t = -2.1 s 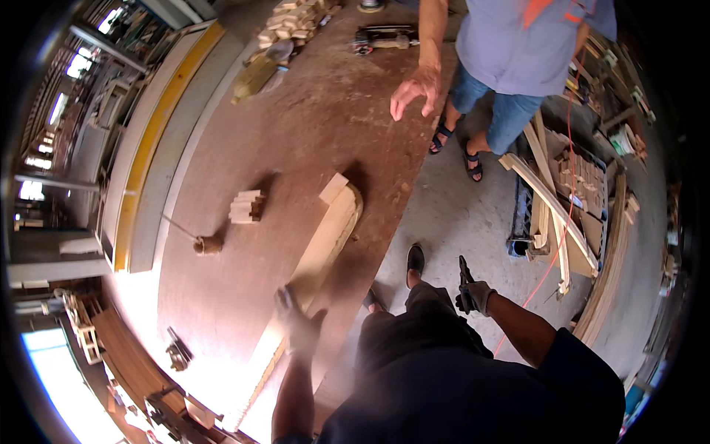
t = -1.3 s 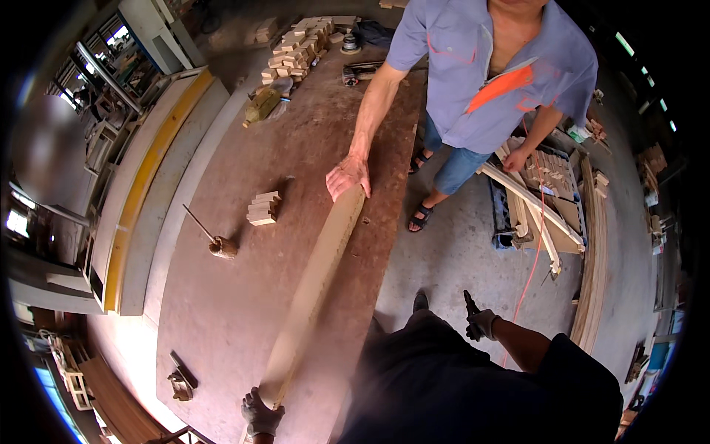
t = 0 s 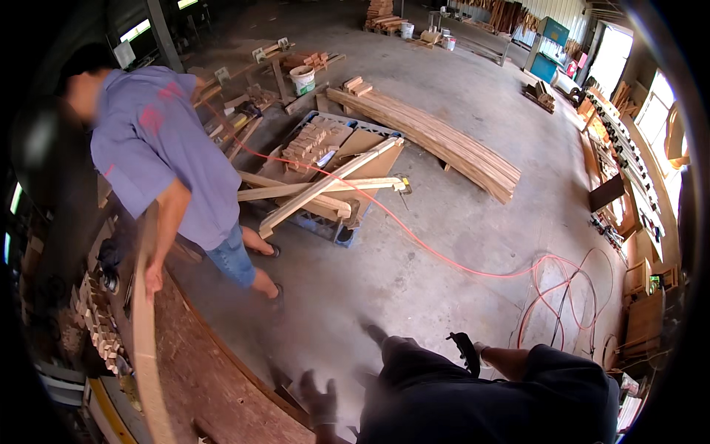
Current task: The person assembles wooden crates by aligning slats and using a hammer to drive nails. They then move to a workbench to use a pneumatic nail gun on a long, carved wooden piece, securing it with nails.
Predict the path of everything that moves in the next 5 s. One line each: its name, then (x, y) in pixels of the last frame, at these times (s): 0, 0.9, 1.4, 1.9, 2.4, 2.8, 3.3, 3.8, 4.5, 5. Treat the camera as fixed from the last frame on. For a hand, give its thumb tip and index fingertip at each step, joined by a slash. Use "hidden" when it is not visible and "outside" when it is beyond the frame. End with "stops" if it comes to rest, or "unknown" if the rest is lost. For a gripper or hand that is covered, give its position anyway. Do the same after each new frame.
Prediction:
blue-handled pliers: (465, 349) (442, 266) (396, 216) (371, 219) (372, 216) (368, 217) (370, 217) (384, 220) (373, 210) (359, 203)
long carved wooden rail: (331, 182) (331, 182) (331, 182) (331, 182) (334, 182) (340, 182) (345, 164) (331, 164) (318, 168) (277, 210)
left hand: (334, 382)/(312, 373) (336, 340)/(328, 337) (301, 265)/(299, 264) (310, 219)/(306, 221) (309, 207)/(301, 194) (311, 207)/(307, 195) (333, 185)/(325, 184) (313, 204)/(295, 193) (304, 211)/(283, 211) (287, 267)/(260, 264)
right hand: (462, 357)/(462, 359) (439, 270)/(439, 274) (396, 222)/(401, 222) (379, 223)/(380, 216) (377, 220)/(379, 207) (375, 221)/(378, 207) (376, 222)/(380, 215) (383, 225)/(387, 227) (369, 213)/(370, 218) (361, 208)/(365, 214)

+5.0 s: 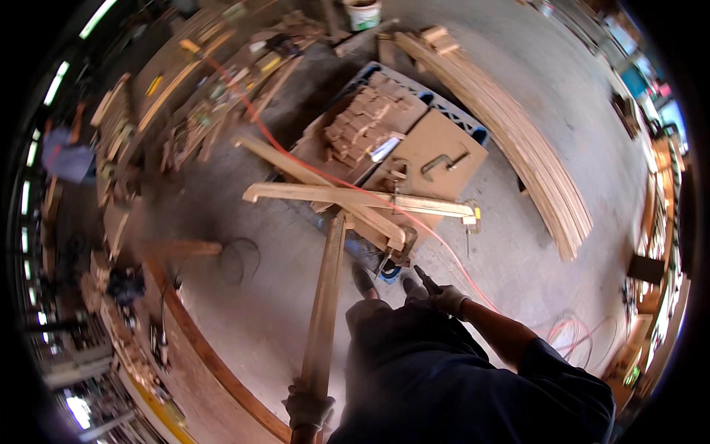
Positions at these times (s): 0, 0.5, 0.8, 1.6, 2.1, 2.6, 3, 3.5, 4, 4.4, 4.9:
blue-handled pliers: (428, 283) (415, 286) (412, 297) (385, 356) (279, 381) (248, 391) (252, 388) (243, 396) (239, 399) (229, 386) (242, 386)
long carved wooden rail: (322, 322) (335, 380) (319, 404) (279, 442) (278, 442) (259, 437) (261, 434) stops
left hand: (330, 400)/(301, 384) (398, 432)/(373, 435) outside outside outside (258, 417)/(242, 422) (261, 425)/(247, 422) stops
right hand: (428, 297)/(430, 300) (420, 300)/(425, 300) (412, 305)/(416, 307) (387, 365)/(392, 359) (288, 389)/(291, 386) (254, 398)/(256, 396) (257, 394)/(260, 396) (250, 405)/(254, 403) (244, 405)/(246, 405) (231, 389)/(242, 392) (248, 391)/(253, 390)

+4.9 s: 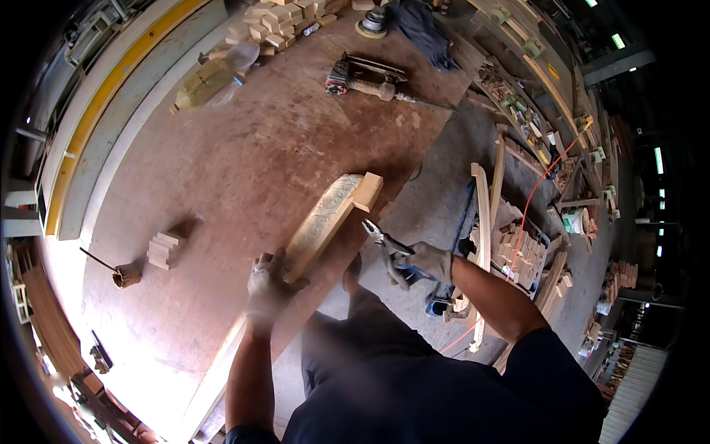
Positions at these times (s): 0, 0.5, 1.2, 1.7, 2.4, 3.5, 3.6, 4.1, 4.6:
blue-handled pliers: (388, 246) (367, 245) (350, 251) (379, 238) (398, 210) (368, 283) (360, 288) (358, 302) (356, 301)
long carved wooden rail: (277, 285) (276, 285) (278, 285) (277, 288) (281, 284) (231, 352) (233, 353) (245, 360) (246, 363)
left hand: (306, 285)/(281, 251) (306, 284)/(281, 250) (307, 284)/(281, 250) (309, 284)/(282, 250) (319, 275)/(295, 242) (274, 328)/(246, 298) (279, 317)/(250, 289) (290, 328)/(274, 296) (297, 327)/(280, 295)
right hand: (395, 262)/(391, 265) (368, 256)/(354, 259) (346, 253)/(330, 259) (380, 242)/(370, 257) (414, 226)/(420, 236) (379, 299)/(380, 300) (374, 305)/(375, 301) (377, 314)/(373, 310) (377, 310)/(375, 303)

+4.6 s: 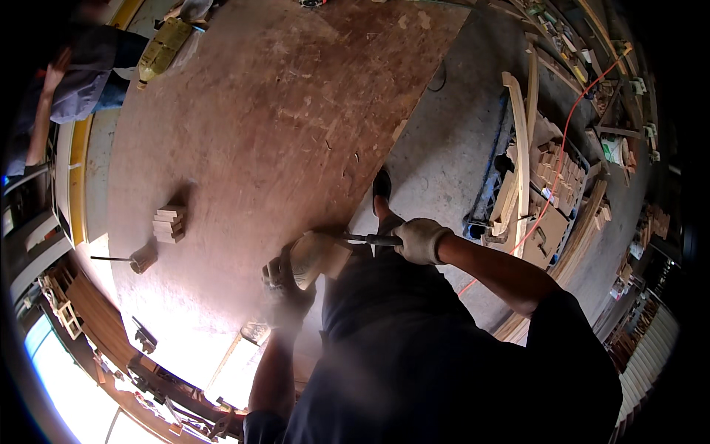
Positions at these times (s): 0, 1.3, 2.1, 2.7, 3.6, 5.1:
blue-handled pliers: (377, 240) (383, 248) (376, 244) (372, 220) (375, 231) (379, 193)
left hand: (315, 276)/(291, 245) (324, 271)/(295, 244) (323, 273)/(295, 244) (325, 271)/(295, 243) (326, 271)/(297, 245) (276, 341)/(285, 336)
right hand: (401, 249)/(399, 240) (392, 269)/(397, 260) (396, 257)/(391, 232) (399, 215)/(396, 205) (401, 238)/(397, 229) (366, 211)/(369, 203)

